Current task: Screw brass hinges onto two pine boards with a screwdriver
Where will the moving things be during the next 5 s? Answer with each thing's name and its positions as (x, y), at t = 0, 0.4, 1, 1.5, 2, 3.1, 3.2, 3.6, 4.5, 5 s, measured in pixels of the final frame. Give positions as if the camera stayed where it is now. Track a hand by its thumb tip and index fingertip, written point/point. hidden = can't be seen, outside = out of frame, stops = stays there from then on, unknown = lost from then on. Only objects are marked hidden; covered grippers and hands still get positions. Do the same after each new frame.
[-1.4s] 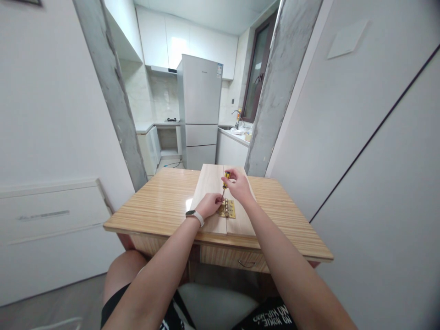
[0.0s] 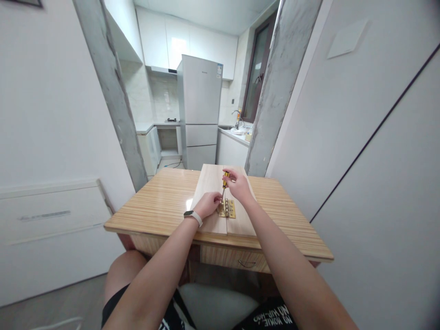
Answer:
left hand: (220, 203)/(224, 201) (217, 209)/(217, 203) (215, 206)/(217, 206) (212, 201)/(215, 199) (226, 189)/(225, 185) (217, 212)/(212, 194) stops
right hand: (224, 178)/(222, 171) (225, 177)/(224, 171) (226, 177)/(224, 171) (225, 177)/(224, 170) (221, 179)/(223, 173) (224, 177)/(220, 179) (225, 179)/(220, 179) (223, 180)/(221, 181) (221, 178)/(217, 178) (217, 180)/(218, 178)

